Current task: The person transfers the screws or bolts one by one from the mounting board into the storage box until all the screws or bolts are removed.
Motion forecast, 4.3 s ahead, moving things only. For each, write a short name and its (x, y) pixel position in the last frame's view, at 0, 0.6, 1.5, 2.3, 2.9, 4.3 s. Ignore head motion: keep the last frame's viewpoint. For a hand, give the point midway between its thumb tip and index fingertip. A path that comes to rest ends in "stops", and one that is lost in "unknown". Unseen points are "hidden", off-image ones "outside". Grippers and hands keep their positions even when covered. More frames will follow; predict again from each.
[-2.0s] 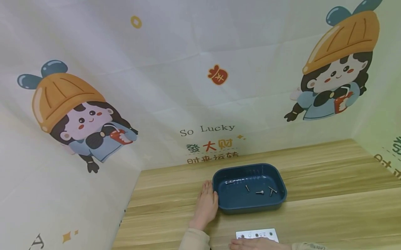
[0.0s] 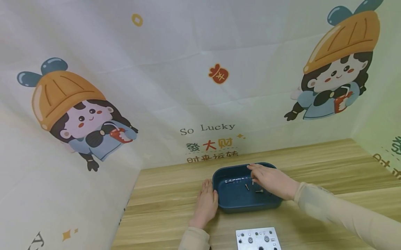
right hand: (244, 175) (244, 170) (242, 175) (243, 188) (247, 211) (253, 246)

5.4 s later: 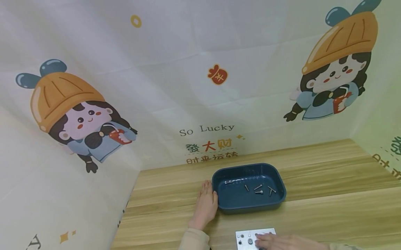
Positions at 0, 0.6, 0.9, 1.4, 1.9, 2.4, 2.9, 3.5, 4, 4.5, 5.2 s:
small silver screw: hidden (264, 226) (260, 205) (255, 180) (251, 169) (247, 174) (248, 184) (252, 191) stops
right hand: (253, 247) (253, 218) (251, 198) (245, 171) (242, 163) (238, 167) (239, 178) (238, 177) (241, 194) (253, 228) outside

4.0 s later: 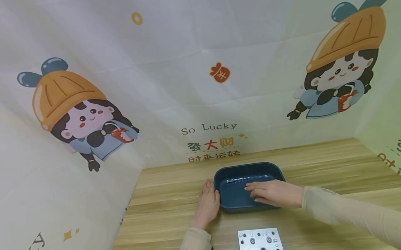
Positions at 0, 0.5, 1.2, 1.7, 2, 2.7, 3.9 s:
right hand: (244, 193) (255, 227) outside outside outside outside (248, 183)

